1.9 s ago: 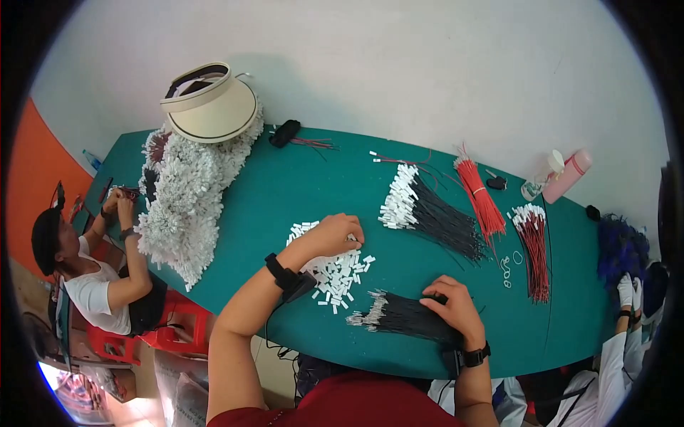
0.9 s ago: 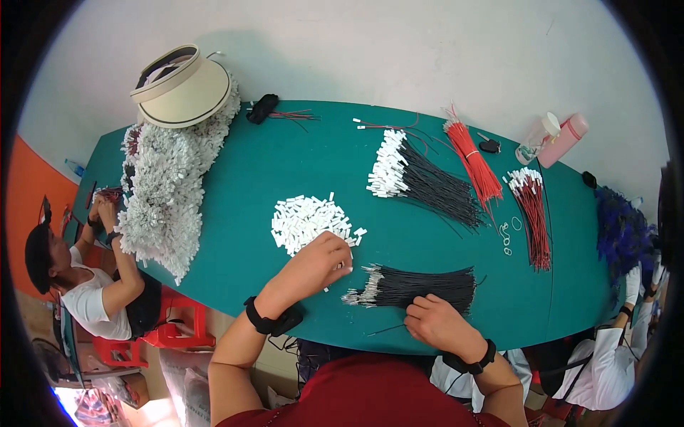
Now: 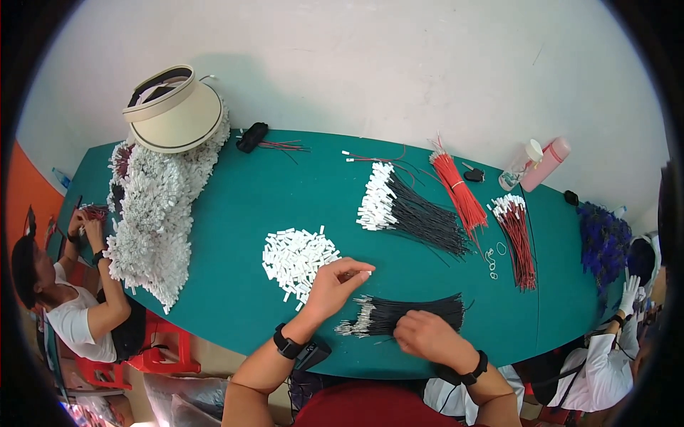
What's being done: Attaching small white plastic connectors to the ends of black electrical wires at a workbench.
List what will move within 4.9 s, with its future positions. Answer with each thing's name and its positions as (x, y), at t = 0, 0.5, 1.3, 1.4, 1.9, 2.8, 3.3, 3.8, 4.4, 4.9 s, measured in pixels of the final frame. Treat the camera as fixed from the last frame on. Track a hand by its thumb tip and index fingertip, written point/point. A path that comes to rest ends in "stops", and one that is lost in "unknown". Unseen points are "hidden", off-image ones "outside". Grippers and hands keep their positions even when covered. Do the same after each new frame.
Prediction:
small white connector: (370, 273) (376, 269) (368, 271) (370, 272) (378, 278) (382, 285) (385, 291) (387, 293) (383, 252) (383, 252)
black wire: (391, 341) (407, 269) (402, 281) (401, 280) (404, 279) (400, 285) (399, 289) (397, 291) (423, 261) (423, 261)
left hand: (366, 275)/(372, 268) (372, 271)/(380, 266) (371, 273)/(377, 269) (368, 270)/(374, 265) (368, 278)/(373, 274) (374, 286)/(376, 282) (378, 293)/(378, 289) (380, 294)/(380, 290) (358, 269)/(356, 261) (348, 272)/(349, 266)
right hand: (402, 338)/(404, 335) (416, 274)/(417, 268) (406, 286)/(407, 280) (405, 286)/(406, 280) (407, 284)/(409, 280) (401, 291)/(404, 289) (398, 294)/(402, 292) (396, 294)/(398, 293) (415, 277)/(419, 267) (383, 315)/(385, 311)

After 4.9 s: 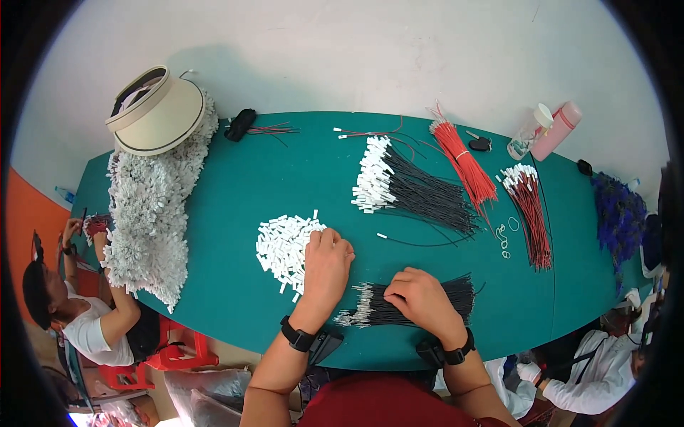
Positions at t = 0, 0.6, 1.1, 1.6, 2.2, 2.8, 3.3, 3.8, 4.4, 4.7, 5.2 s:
small white connector: (348, 248) (369, 259) (376, 266) (379, 271) (378, 271) (382, 276) (385, 276) (386, 277) (377, 261) (393, 233) (393, 233)
black wire: hidden (387, 295) (400, 274) (400, 273) (400, 274) (396, 276) (395, 276) (394, 278) (413, 260) (441, 243) (441, 243)
small white connector: hidden hidden hidden hidden hidden hidden hidden hidden hidden (341, 266) (366, 259)
left hand: (348, 257)/(349, 251) (367, 263)/(374, 252) (368, 262)/(371, 259) (371, 270)/(377, 266) (371, 271)/(374, 267) (376, 276)/(376, 271) (380, 277)/(380, 274) (380, 279)/(380, 275) (366, 264)/(364, 258) (346, 273)/(344, 261) (365, 267)/(366, 256)
right hand: (387, 302)/(389, 297) (392, 298)/(391, 294) (404, 278)/(406, 274) (403, 277)/(406, 272) (405, 276)/(406, 272) (401, 276)/(403, 275) (402, 275)/(403, 275) (398, 278)/(401, 276) (408, 272)/(407, 267) (399, 288)/(401, 276) (386, 297)/(389, 293)

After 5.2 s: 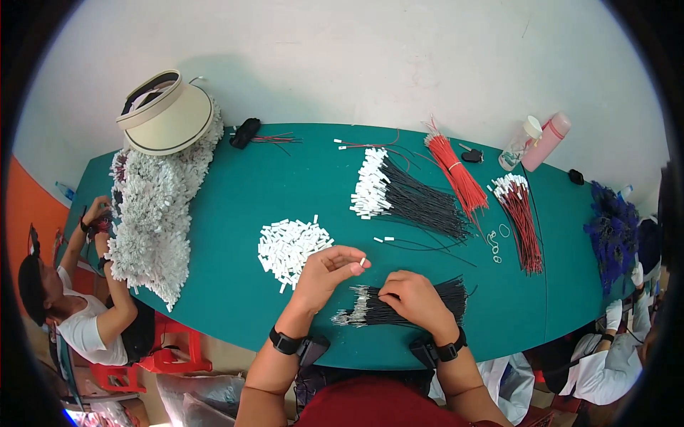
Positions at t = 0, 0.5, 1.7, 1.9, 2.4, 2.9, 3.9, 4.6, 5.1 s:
small white connector: (362, 262) (352, 259) (365, 262) (365, 261) (365, 261) (368, 264) (376, 273) (377, 275) (380, 279)
left hand: (362, 269)/(362, 259) (350, 260)/(356, 255) (362, 264)/(365, 256) (364, 265)/(367, 259) (364, 259)/(367, 254) (363, 256)/(365, 253) (371, 273)/(372, 267) (373, 283)/(372, 277) (374, 287)/(375, 280)
right hand: (381, 300)/(384, 296) (380, 301)/(382, 299) (392, 284)/(392, 279) (390, 283)/(390, 277) (388, 284)/(388, 278) (391, 274)/(391, 269) (401, 277)/(403, 272) (400, 278)/(403, 278) (395, 282)/(397, 281)

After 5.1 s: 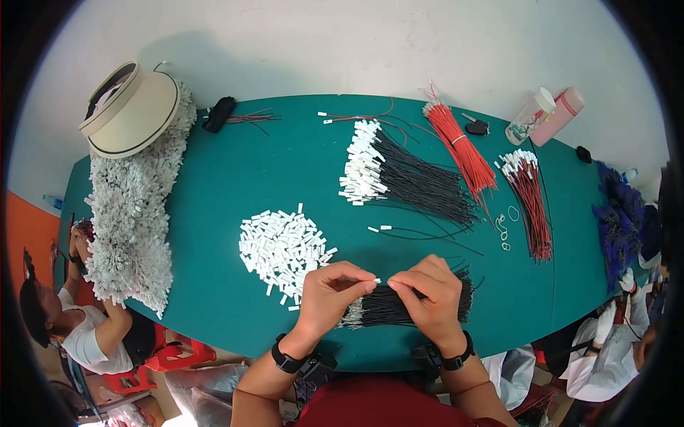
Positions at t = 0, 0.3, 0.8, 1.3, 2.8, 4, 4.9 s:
small white connector: (377, 281) (379, 281) (355, 241) stops
black wire: (387, 282) (385, 282) (402, 241) stops
small white connector: hidden hidden hidden (337, 253) (371, 271) stops
left hand: (370, 284)/(371, 277) (373, 286)/(373, 280) (345, 259)/(341, 244) (334, 256)/(332, 248) (365, 270)/(367, 266) stops
right hand: (394, 281)/(396, 280) (391, 282)/(393, 280) (413, 252)/(416, 244) (378, 300)/(381, 295) (401, 275)/(403, 272) unknown

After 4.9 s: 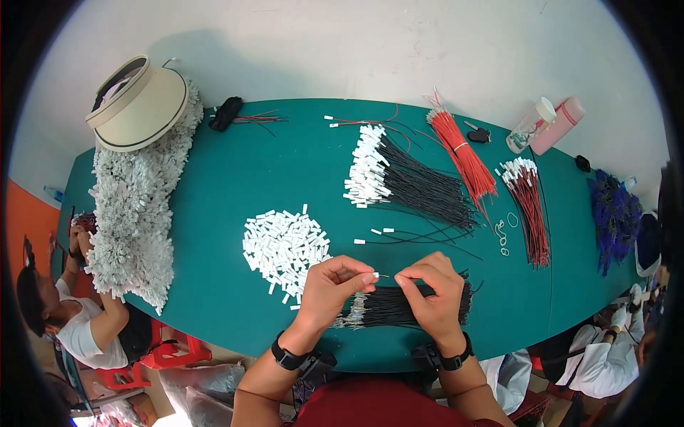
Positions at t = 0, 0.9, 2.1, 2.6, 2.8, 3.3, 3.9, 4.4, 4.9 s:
small white connector: (376, 275) (385, 279) (360, 246) stops
black wire: (394, 276) (391, 280) (413, 248) stops
small white connector: hidden hidden (323, 272) (354, 273) (362, 265) (369, 266) (374, 273) (379, 277) (382, 277)
black wire: hidden hidden hidden (380, 292) (380, 295) (392, 277) stops
left hand: (370, 275)/(370, 272) (378, 280)/(379, 275) (329, 276)/(330, 266) (351, 266)/(351, 262) (355, 261)/(358, 254) (362, 268)/(364, 261) (367, 276)/(367, 268) (372, 281)/(372, 275) (374, 281)/(375, 276)
right hand: (398, 277)/(403, 277) (393, 279)/(395, 278) (379, 309)/(383, 302) (383, 299)/(385, 298) (386, 296)/(385, 294) (398, 282)/(400, 277) stops

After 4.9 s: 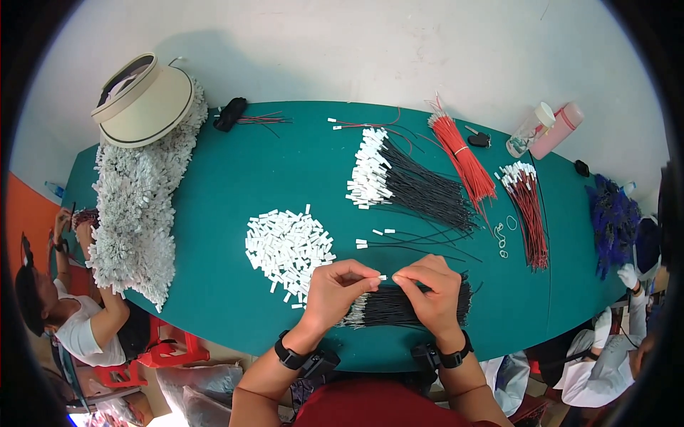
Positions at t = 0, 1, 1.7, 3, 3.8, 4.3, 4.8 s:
small white connector: (383, 278) (371, 243) stops
black wire: (391, 279) (421, 251) stops
small white connector: hidden (329, 256) (363, 267) (376, 275) (368, 263) (379, 240) (379, 240)
black wire: hidden hidden (380, 294) (390, 277) (408, 266) (428, 249) (428, 249)
left hand: (375, 281)/(376, 276) (329, 260)/(332, 252) (356, 262)/(361, 256) (370, 275)/(368, 272) (359, 267)/(357, 256) (330, 252)/(326, 242) (352, 255)/(354, 249)
right hand: (397, 277)/(399, 275) (383, 298)/(384, 290) (386, 294)/(385, 291) (396, 279)/(398, 277) (411, 270)/(412, 265) (385, 299)/(386, 292) (380, 304)/(382, 298)

